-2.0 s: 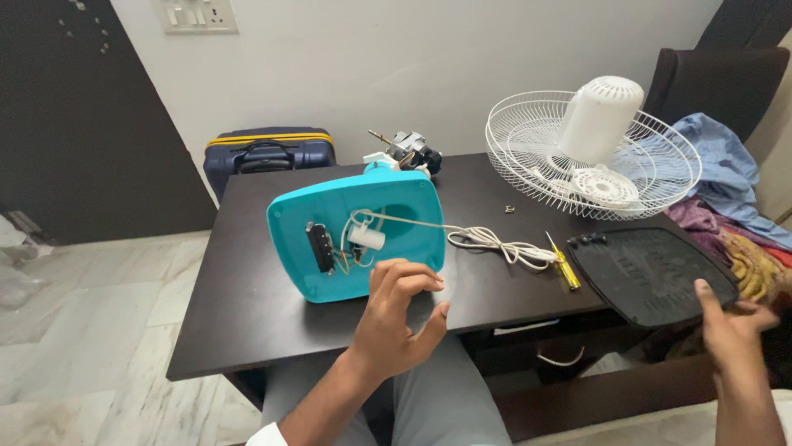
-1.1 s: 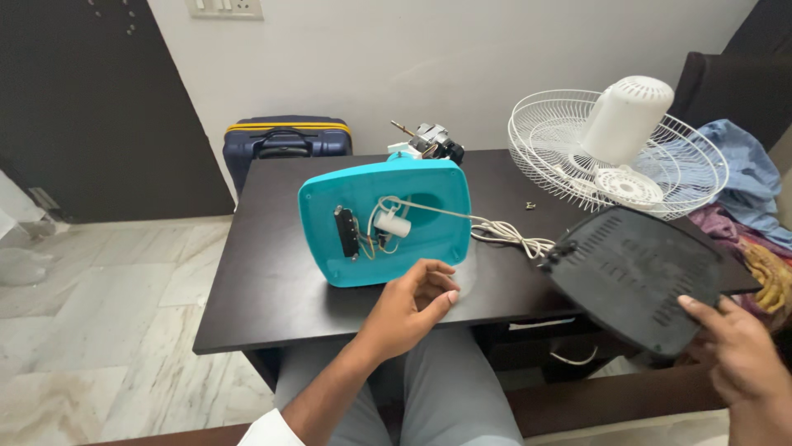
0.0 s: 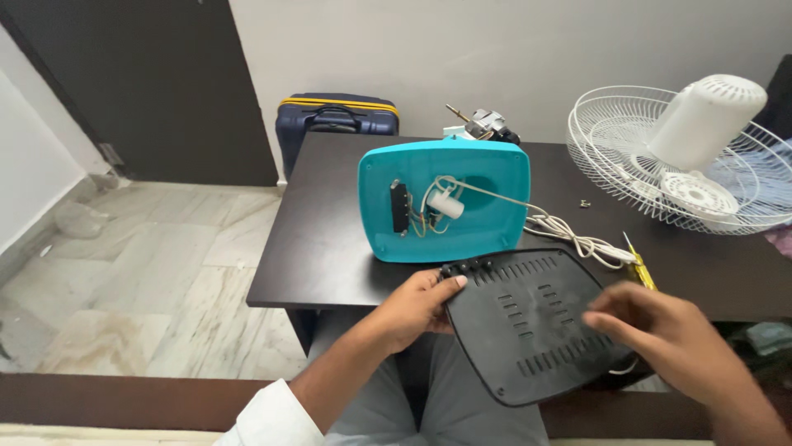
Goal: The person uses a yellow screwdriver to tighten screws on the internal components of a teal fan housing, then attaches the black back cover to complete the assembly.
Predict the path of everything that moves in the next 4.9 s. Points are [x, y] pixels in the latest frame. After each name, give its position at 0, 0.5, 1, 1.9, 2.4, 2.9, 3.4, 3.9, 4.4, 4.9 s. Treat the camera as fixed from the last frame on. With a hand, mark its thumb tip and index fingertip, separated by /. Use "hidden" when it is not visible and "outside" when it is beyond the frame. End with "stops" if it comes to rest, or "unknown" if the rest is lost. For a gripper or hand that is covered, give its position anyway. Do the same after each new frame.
black vented back cover: [538, 325] [498, 342] [495, 345] [522, 340] [530, 332] stops
small black rubber foot: [486, 265] [447, 280] [456, 280] [545, 254] [577, 245] stops
small black rubber foot: [474, 266] [435, 280] [440, 281] [469, 275] [478, 266] [482, 263] [485, 263] [551, 255] [597, 250] [597, 248]
small black rubber foot: [463, 269] [422, 282] [427, 283] [457, 274] [468, 266] [472, 263] stops
small black rubber foot: [447, 271] [407, 288] [412, 287] [440, 277] [452, 268] [458, 265] stops
white power cord with plug: [572, 237] [572, 237] [572, 237] [558, 208] [567, 207] stops
left hand: [462, 279]/[471, 294] [424, 291]/[432, 303] [431, 290]/[436, 303] [451, 285]/[456, 301] [462, 280]/[462, 298] [466, 275]/[468, 276] [467, 274]/[470, 271] [466, 269]/[466, 270] [468, 270]/[468, 263] [468, 270]/[467, 263]
right hand: [595, 323]/[604, 327] [464, 285]/[462, 263] [471, 290]/[473, 275] [572, 228]/[573, 218] [579, 254]/[578, 233] [571, 250]/[572, 239] [492, 270]/[484, 251] [539, 265]/[537, 250] [599, 253]/[601, 244] [573, 247]/[572, 234]

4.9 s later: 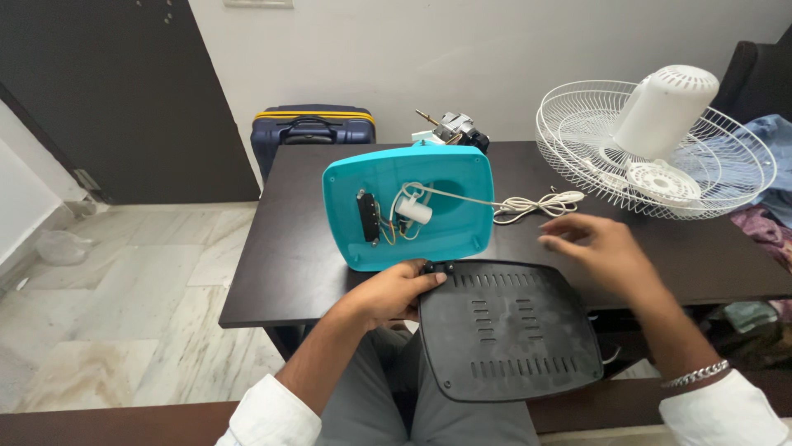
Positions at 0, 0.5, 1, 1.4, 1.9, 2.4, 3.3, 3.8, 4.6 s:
black vented back cover: [507, 330] [503, 330] [507, 324] [505, 321] [507, 324] [505, 330] [505, 325] [502, 322] [513, 308]
small black rubber foot: [448, 268] [446, 267] [525, 254] [576, 245] [573, 255] stops
small black rubber foot: [428, 268] [427, 267] [425, 266] [425, 264] [427, 266] [430, 268] [508, 232] [540, 226] [539, 234]
right hand: [543, 244]/[542, 230] [459, 274]/[451, 262] [543, 244]/[542, 231] [580, 252]/[583, 243] [578, 253]/[583, 233] [456, 266]/[450, 252] [514, 242]/[509, 224] [543, 233]/[542, 221] [596, 241]/[584, 241]

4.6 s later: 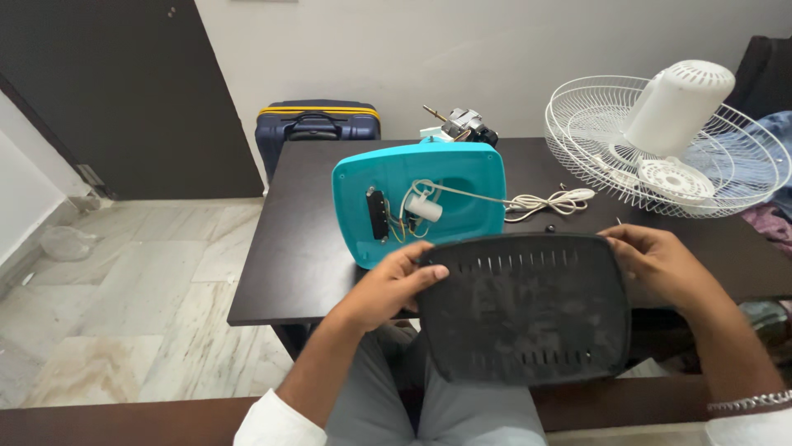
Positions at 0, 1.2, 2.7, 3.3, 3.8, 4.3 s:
black vented back cover: [522, 307] [515, 346] [428, 240] [415, 224] [378, 151] [376, 214]
left hand: [442, 271]/[449, 255] [480, 336]/[476, 271] [351, 242]/[336, 211] [337, 230]/[319, 205] [337, 241]/[322, 225] [390, 280]/[380, 255]
right hand: [606, 240]/[594, 240] [553, 329]/[549, 324] [501, 232]/[514, 193] [493, 210]/[505, 185] [490, 219]/[517, 187] [437, 250]/[444, 232]

